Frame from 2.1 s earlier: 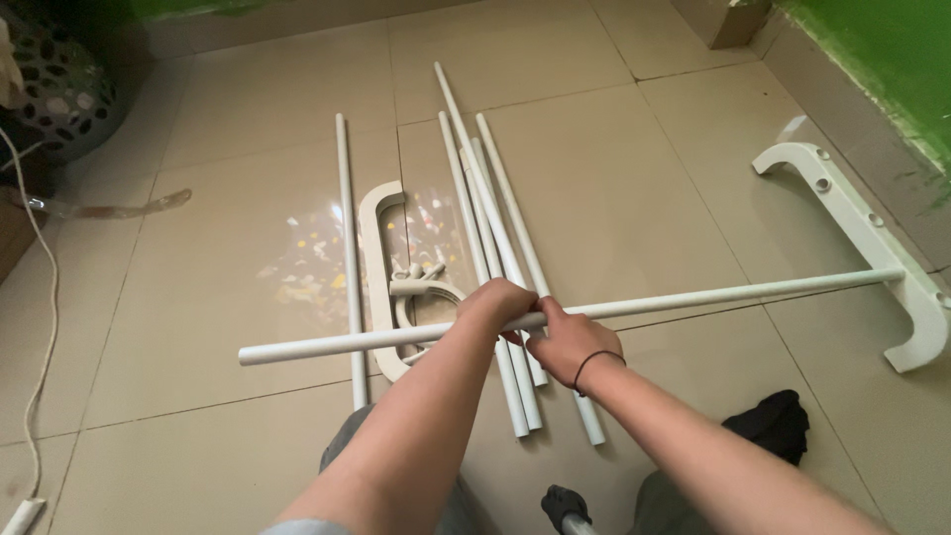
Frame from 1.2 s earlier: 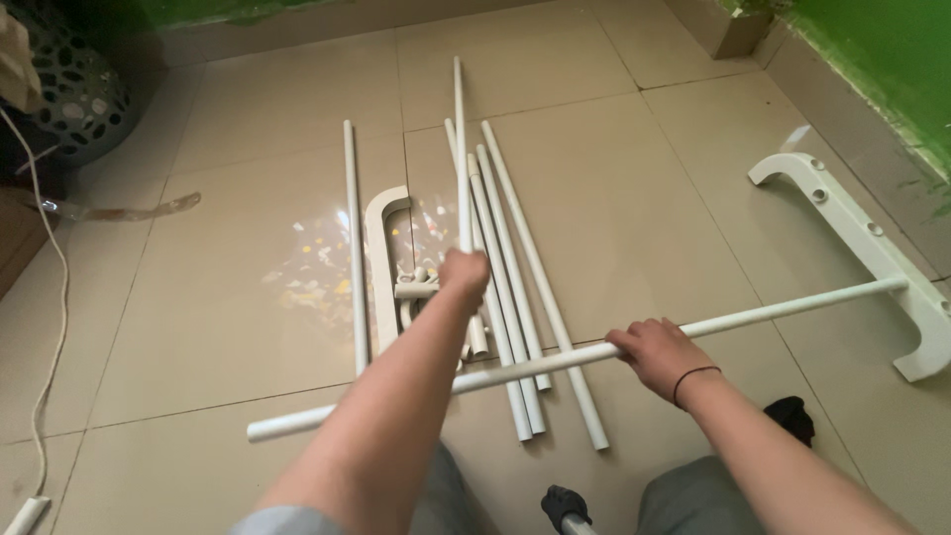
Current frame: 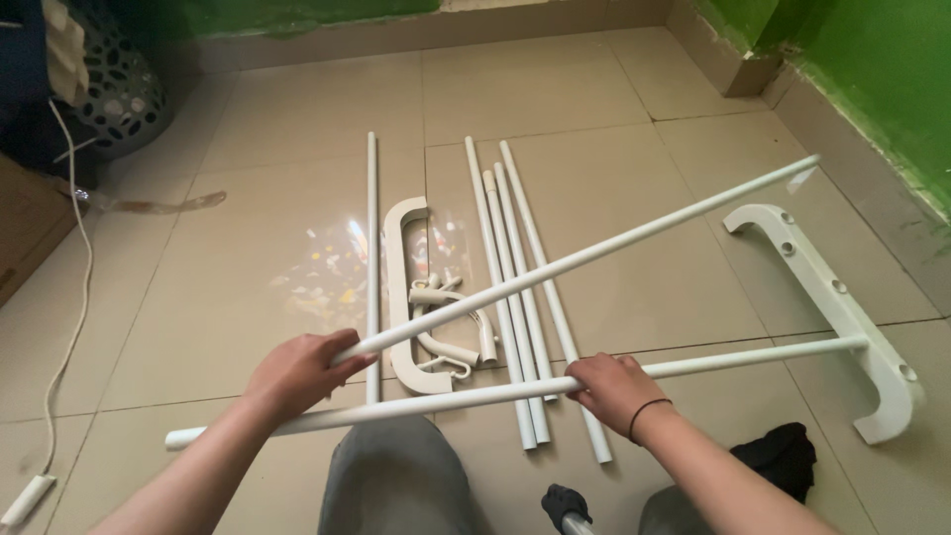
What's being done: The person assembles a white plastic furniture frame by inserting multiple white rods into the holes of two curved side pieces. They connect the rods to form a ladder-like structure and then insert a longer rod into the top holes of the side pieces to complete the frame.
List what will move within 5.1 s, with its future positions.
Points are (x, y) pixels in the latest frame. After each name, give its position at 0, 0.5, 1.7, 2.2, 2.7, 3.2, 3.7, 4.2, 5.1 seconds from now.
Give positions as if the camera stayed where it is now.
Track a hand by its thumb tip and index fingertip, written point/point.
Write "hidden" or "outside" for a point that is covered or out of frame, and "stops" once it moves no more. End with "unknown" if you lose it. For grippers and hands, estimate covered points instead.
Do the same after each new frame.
white rod: (535, 389) (533, 437) (530, 421) (549, 409) (546, 409) (521, 427) (516, 438) stops
white rod: (557, 267) (570, 344) (507, 401) (547, 373) (506, 407) (491, 415) (487, 400) (469, 354) (472, 362)
white curved side piece with holes: (835, 302) (819, 307) (817, 314) (834, 316) (831, 309) (813, 318) stops
left hand: (372, 359)/(351, 362) (373, 421)/(354, 413) (269, 453)/(248, 447) (287, 441)/(291, 408) (536, 407)/(509, 401) (518, 424)/(492, 413) (485, 411)/(463, 405) (491, 360)/(474, 351) (501, 366)/(479, 358)
right hand: (573, 394)/(575, 387) (556, 446)/(554, 431) (598, 418)/(565, 342) (608, 408)/(591, 359) (600, 404)/(582, 367) (613, 424)/(592, 361) (657, 420)/(634, 359) (652, 419)/(642, 407) (651, 419)/(640, 405)

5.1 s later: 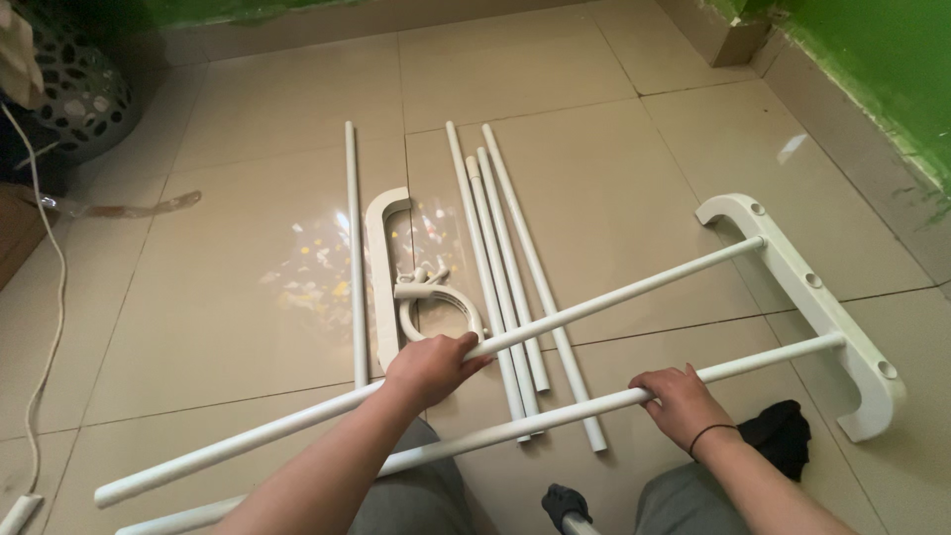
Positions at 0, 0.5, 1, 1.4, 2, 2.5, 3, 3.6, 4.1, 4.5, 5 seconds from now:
white rod: (513, 429) (517, 427) (503, 425) (446, 451) (453, 453) (458, 451) (457, 452) (463, 457) (511, 400) (536, 392) (566, 365)
white rod: (461, 355) (471, 331) (467, 332) (419, 348) (424, 349) (444, 376) (443, 385) (448, 393) (471, 374) (542, 332) (604, 297)
white curved side piece with holes: (811, 294) (814, 295) (811, 298) (787, 339) (791, 349) (800, 358) (791, 359) (794, 354) (795, 354) (825, 355) (818, 347)
left hand: (489, 358)/(468, 351) (493, 338)/(474, 326) (490, 334)/(474, 324) (460, 347)/(421, 362) (453, 352)/(425, 354) (448, 422)/(456, 360) (441, 438)/(449, 372) (447, 422)/(446, 383) (469, 388)/(466, 363) (549, 344)/(538, 326) (595, 305)/(597, 293)
right hand: (646, 401)/(634, 388) (648, 399)/(634, 385) (627, 407)/(620, 390) (584, 446)/(576, 424) (583, 454)/(564, 430) (584, 459)/(564, 433) (634, 405)/(625, 392) (778, 407)/(845, 393) (756, 374)/(788, 336) (808, 372)/(842, 333) (816, 367)/(855, 337)

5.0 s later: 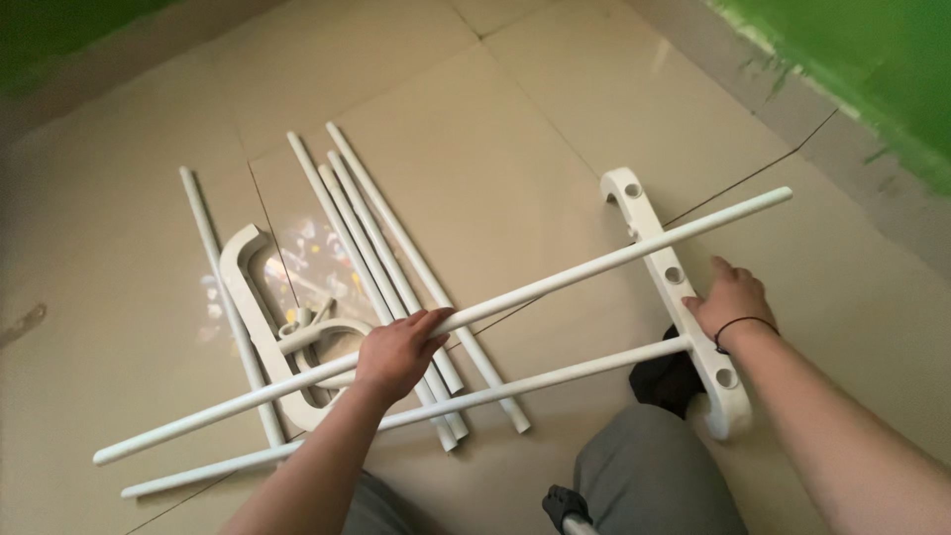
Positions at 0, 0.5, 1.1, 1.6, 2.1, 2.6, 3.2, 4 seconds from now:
white rod: (431, 412) (454, 411) (450, 434) stops
white rod: (453, 321) (460, 303) (406, 324) (366, 328) (346, 326) (359, 329) (370, 308) (380, 314)
left hand: (444, 336)/(447, 317) (447, 316)/(445, 302) (399, 337)/(386, 325) (414, 332)/(401, 312) (464, 296)/(444, 302) (479, 287)/(460, 295) (485, 288)/(464, 293) (485, 282)/(464, 290)
right hand: (687, 301)/(717, 258) (666, 309)/(699, 281) (701, 207)/(737, 192) (669, 230)/(651, 243) (684, 252)/(690, 251) (662, 293)/(676, 239) stops

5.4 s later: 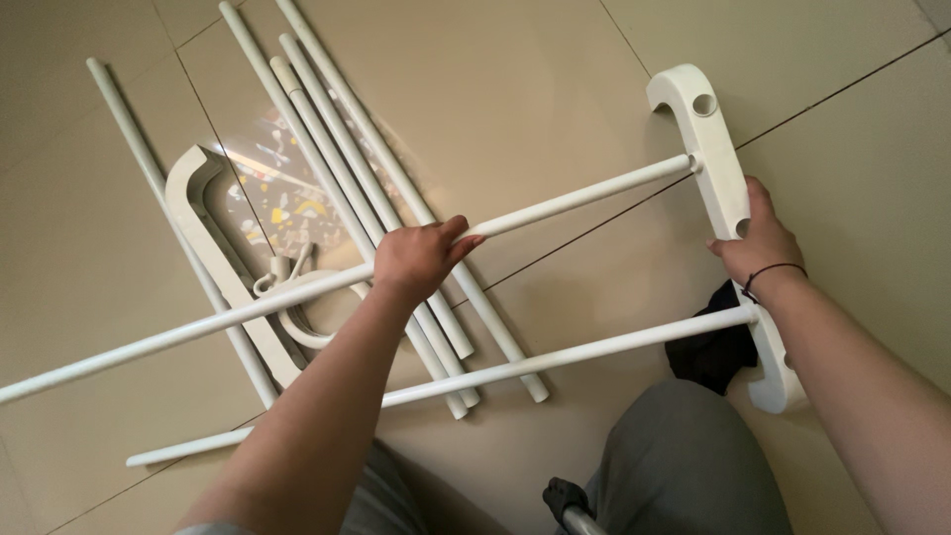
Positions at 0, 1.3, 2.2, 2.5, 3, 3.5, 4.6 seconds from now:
white rod: (349, 276) (364, 234) (402, 238) (394, 238) stops
white curved side piece with holes: (733, 227) (742, 225) (744, 231) (753, 261) stops
left hand: (479, 240)/(454, 240) (486, 209)/(475, 204) (425, 262)/(424, 221) (382, 293)/(373, 247) (233, 432)/(220, 416) (215, 500)/(211, 488) outside
right hand: (710, 247)/(747, 178) (719, 245)/(756, 171) (717, 248)/(776, 180) (644, 261)/(661, 200) (386, 338)/(381, 294) (319, 445)/(314, 396) (359, 485)/(349, 450)

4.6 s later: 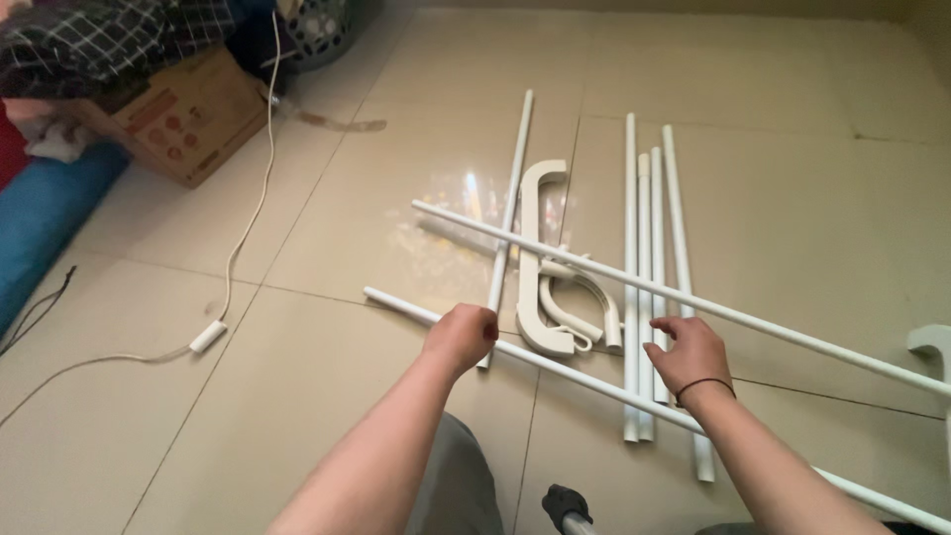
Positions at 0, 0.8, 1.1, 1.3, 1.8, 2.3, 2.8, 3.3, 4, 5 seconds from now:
white curved side piece with holes: (529, 256) (529, 256) (529, 256) (529, 256) (529, 259) (532, 252) (534, 252) (538, 255) (525, 275) (514, 299)
white curved elbow connector with hook: (551, 308) (551, 308) (551, 308) (551, 308) (551, 308) (550, 312) (562, 303) (567, 299) (543, 300) (530, 314)
white curved elbow connector with hook: (597, 288) (597, 288) (597, 288) (597, 288) (597, 288) (597, 288) (597, 288) (597, 288) (584, 267) (584, 258)
left hand: (486, 336)/(493, 337) (457, 311)/(462, 307) (466, 309)/(472, 293) (458, 310)/(465, 295) (453, 308)/(458, 296) (450, 309)/(457, 298) (460, 328)/(474, 312) (470, 345)/(480, 333) (517, 319)/(499, 320) (521, 343)/(518, 346)
right hand: (646, 345)/(655, 323) (579, 323)/(582, 309) (543, 330)/(545, 315) (541, 328)/(533, 313) (551, 338)/(515, 326) (540, 341)/(533, 343) (552, 338)/(541, 335) (561, 337)/(550, 337) (542, 351)/(536, 346) (539, 342)/(545, 335)

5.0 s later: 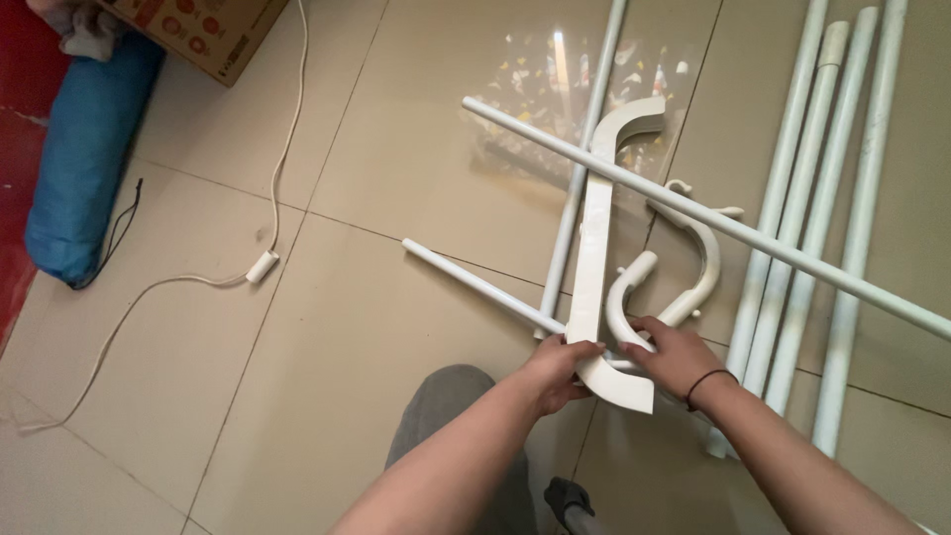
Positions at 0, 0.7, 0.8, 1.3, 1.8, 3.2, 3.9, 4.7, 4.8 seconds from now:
white rod: (739, 230) (739, 230) (739, 230) (744, 225) (766, 225) outside stops
white curved side piece with holes: (594, 245) (581, 252) (581, 252) (528, 254) (364, 242) outside hidden outside outside
white curved elbow connector with hook: (618, 322) (644, 314) (670, 329) stops
left hand: (599, 347)/(596, 339) (588, 351)/(579, 346) (585, 351)/(577, 343) (489, 349)/(486, 338) (343, 380)/(348, 353) (769, 510)/(801, 429) outside outside outside
right hand: (625, 346)/(635, 327) (653, 337)/(659, 315) (674, 312)/(684, 270) (785, 249)/(828, 227) (797, 260)/(831, 234) outside unknown

